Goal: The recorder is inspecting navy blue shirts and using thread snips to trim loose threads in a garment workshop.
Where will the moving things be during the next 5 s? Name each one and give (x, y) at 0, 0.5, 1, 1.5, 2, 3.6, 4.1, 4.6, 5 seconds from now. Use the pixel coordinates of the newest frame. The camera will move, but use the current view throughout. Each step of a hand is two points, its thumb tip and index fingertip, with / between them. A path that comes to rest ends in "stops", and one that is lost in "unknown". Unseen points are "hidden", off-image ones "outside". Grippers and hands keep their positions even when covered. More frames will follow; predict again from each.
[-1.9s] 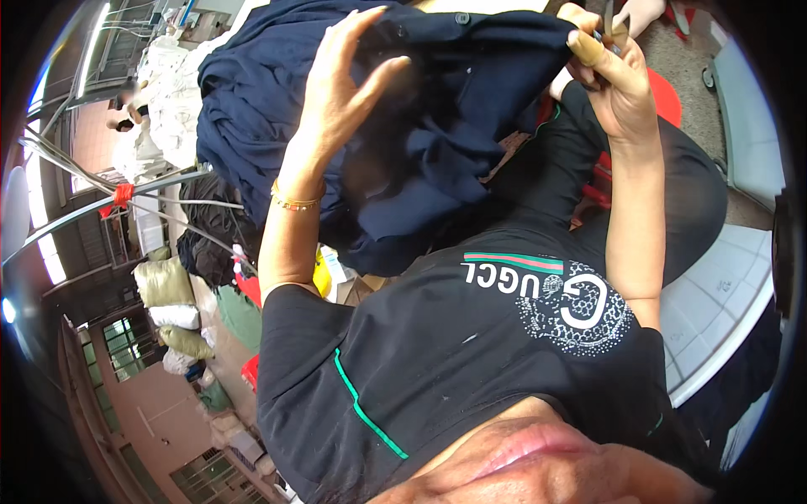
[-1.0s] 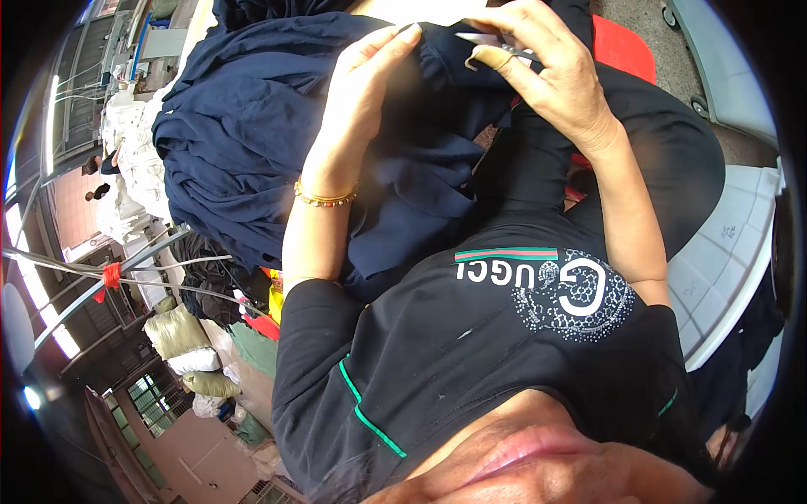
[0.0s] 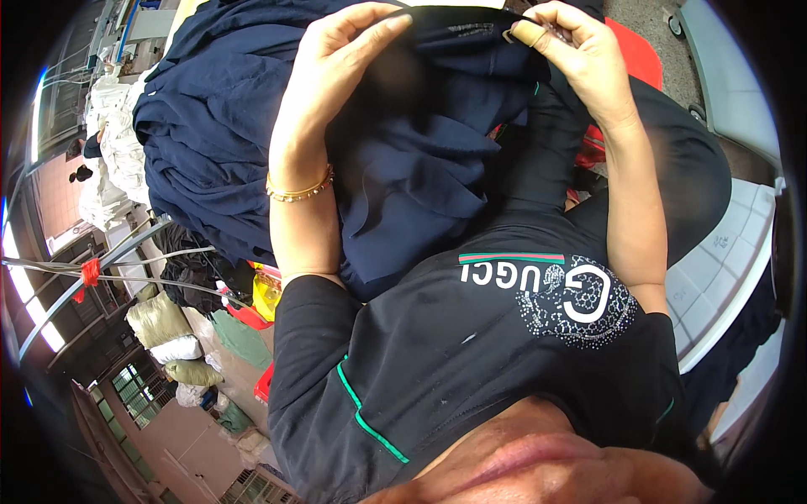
metal thread snips: (536, 18) (462, 36) (483, 24) outside (389, 15) hidden hidden (438, 76) (495, 37)
navy blue shirt: (403, 88) (381, 95) (379, 93) (339, 86) (335, 88) hidden (214, 42) stops
navy blue shirt: hidden hidden hidden hidden hidden (347, 126) (347, 126) (353, 155) (356, 150)
left hand: (387, 28)/(394, 15) (398, 31)/(411, 16) (393, 25)/(397, 14) (324, 24)/(333, 12) (326, 24)/(338, 13) unknown
right hand: (511, 32)/(519, 29) (450, 39)/(442, 4) (441, 27)/(454, 17) (414, 5)/outside (370, 30)/(355, 5) outside outside (427, 92)/(420, 58) (455, 62)/(444, 8)

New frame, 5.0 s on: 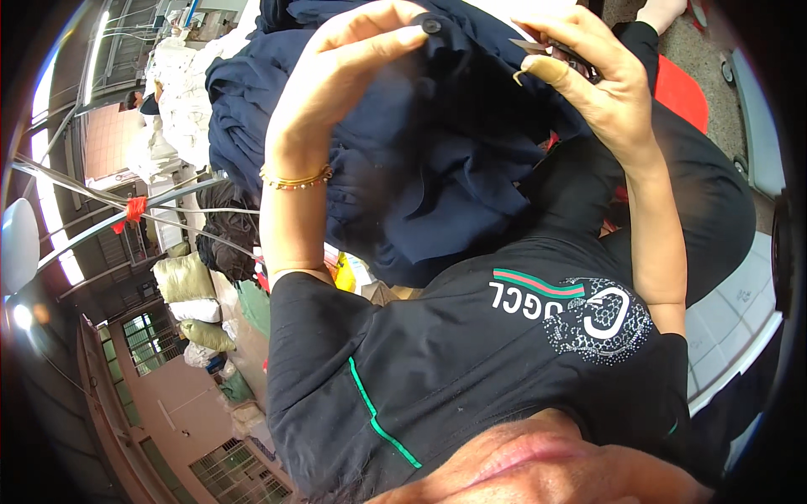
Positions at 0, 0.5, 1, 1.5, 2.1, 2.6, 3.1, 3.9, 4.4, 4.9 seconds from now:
metal thread snips: (555, 53) (513, 56) (508, 64) (503, 65) (501, 67) (509, 62) (496, 68) (505, 68) (495, 64) (519, 67)
navy blue shirt: (422, 132) (443, 138) (442, 146) (445, 145) stops
left hand: (392, 37)/(417, 26) (448, 65)/(464, 56) (446, 78)/(459, 69) (445, 81)/(458, 71) (456, 68)/(470, 55) (442, 80)/(454, 71) (451, 72)/(463, 61) (447, 79)/(460, 72) (444, 78)/(457, 72) (454, 64)/(464, 57)
right hand: (519, 70)/(513, 21) (511, 76)/(492, 31) (508, 83)/(485, 41) (505, 82)/(483, 43) (502, 84)/(478, 45) (510, 78)/(491, 41) (502, 82)/(480, 44) (509, 81)/(489, 44) (504, 76)/(487, 45) (497, 87)/(490, 46)

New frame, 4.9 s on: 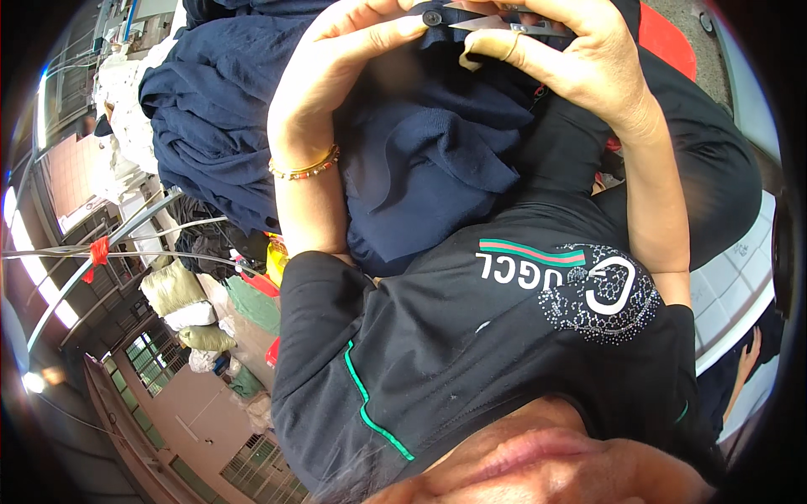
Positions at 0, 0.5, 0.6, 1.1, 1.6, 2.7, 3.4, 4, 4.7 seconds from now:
metal thread snips: (502, 20) (525, 21) (546, 19) (507, 9) (492, 20) (472, 15) (519, 7) (522, 12) outside
navy blue shirt: (419, 126) (422, 121) (423, 120) (415, 118) (404, 130) (399, 134) (438, 95) (439, 94) (447, 89)
left hand: (414, 23)/(426, 14) (426, 34)/(432, 20) (429, 35)/(434, 20) (418, 32)/(429, 20) (414, 31)/(429, 18) (420, 28)/(434, 18) (445, 33)/outside outside outside
right hand: (474, 48)/outside (471, 35)/(482, 21) (484, 49)/(493, 36) (500, 25)/outside (493, 33)/outside (485, 25)/outside (499, 14)/outside (480, 23)/outside outside

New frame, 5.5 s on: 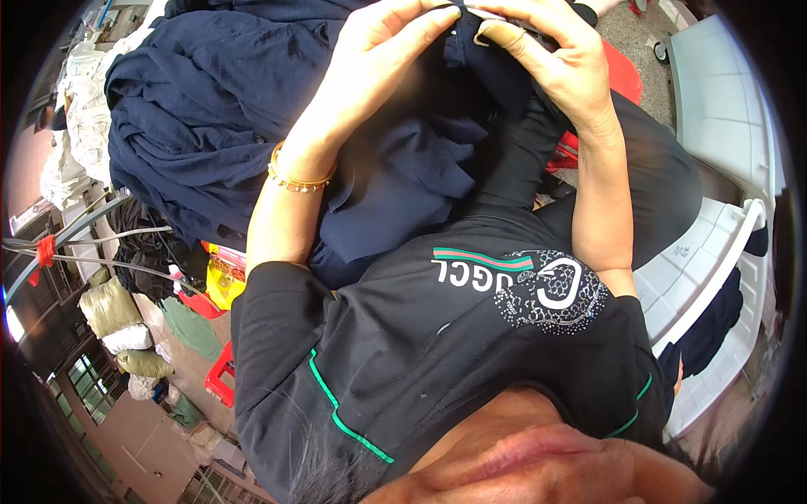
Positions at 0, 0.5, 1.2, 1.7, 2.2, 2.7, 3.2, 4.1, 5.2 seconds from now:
metal thread snips: (494, 16) (545, 21) (458, 26) (526, 12) (565, 9) (550, 53) (509, 154) (361, 175) (507, 20)
navy blue shirt: (410, 113) (381, 94) (387, 98) (347, 23) outside outside stops
navy blue shirt: hidden hidden hidden hidden (344, 92) (392, 75) (308, 107) (344, 76) (403, 97)
left hand: (443, 17)/(459, 18) (368, 18)/(383, 1) (383, 29)/(397, 14) outside unknown
right hand: (477, 33)/(478, 8) (503, 21)/(510, 1) (437, 27)/outside outside (537, 3)/outside (513, 24)/(516, 26) (454, 207)/(459, 176) (358, 211)/(380, 185) (482, 26)/(492, 0)

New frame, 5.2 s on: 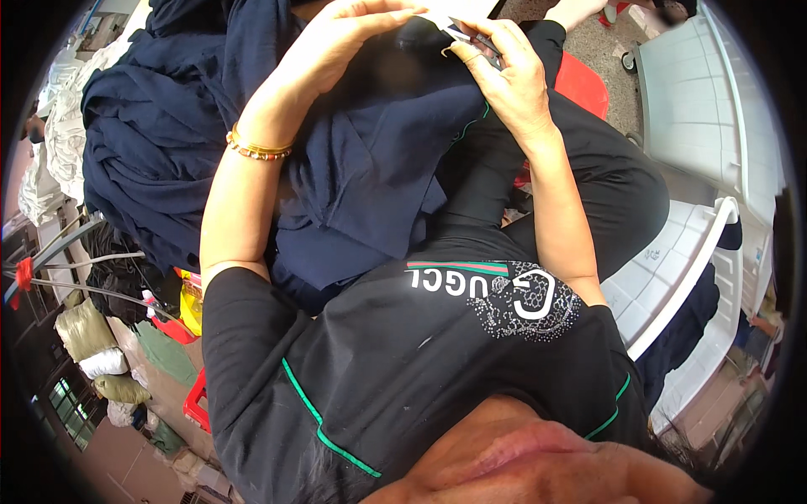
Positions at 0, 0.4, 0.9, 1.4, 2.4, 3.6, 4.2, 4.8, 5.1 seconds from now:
metal thread snips: (477, 43) (476, 45) (461, 51) (499, 45) (530, 37) (444, 39) (438, 35) (436, 31) (444, 28)
left hand: (404, 17)/(417, 6) (413, 23)/(422, 26) (417, 18)/(429, 14) (409, 30)/(420, 24) (392, 28)/(406, 22) (399, 12)/(402, 3) (393, 18)/(399, 8) (385, 20)/(390, 11) (385, 20)/(392, 12)
right hand: (452, 50)/(462, 23) (454, 51)/(459, 18) (447, 57)/(449, 29) (467, 44)/(471, 36) (498, 38)/(498, 28) (423, 46)/(421, 19) (421, 41)/(424, 11) (421, 36)/(426, 13) (432, 32)/(434, 6)

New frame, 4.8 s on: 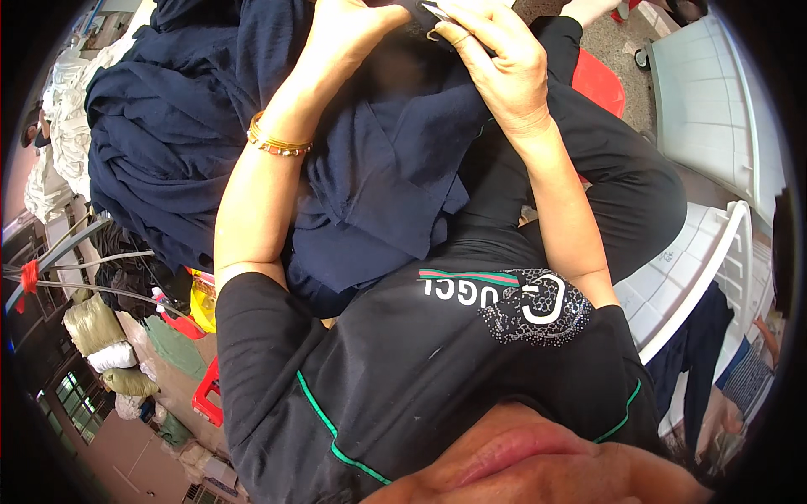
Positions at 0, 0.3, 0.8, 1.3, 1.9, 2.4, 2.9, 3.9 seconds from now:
metal thread snips: (459, 25) (468, 23) (486, 42) (457, 24) (494, 33) outside outside (393, 9)
navy blue shirt: (385, 123) (387, 122) (386, 121) (388, 120) (392, 121) (393, 119) (396, 112) (374, 122)
left hand: (404, 13)/(409, 4) (404, 13)/(411, 4) (416, 15)/(434, 9) (413, 3)/(435, 3) (406, 17)/(408, 22) (405, 41)/(391, 7) (373, 5)/(370, 18) (360, 9)/(359, 20)
right hand: (444, 30)/(449, 6) (455, 26)/outside (459, 42)/(470, 23) (449, 32)/outside (456, 37)/(456, 25) outside outside (390, 18)/outside

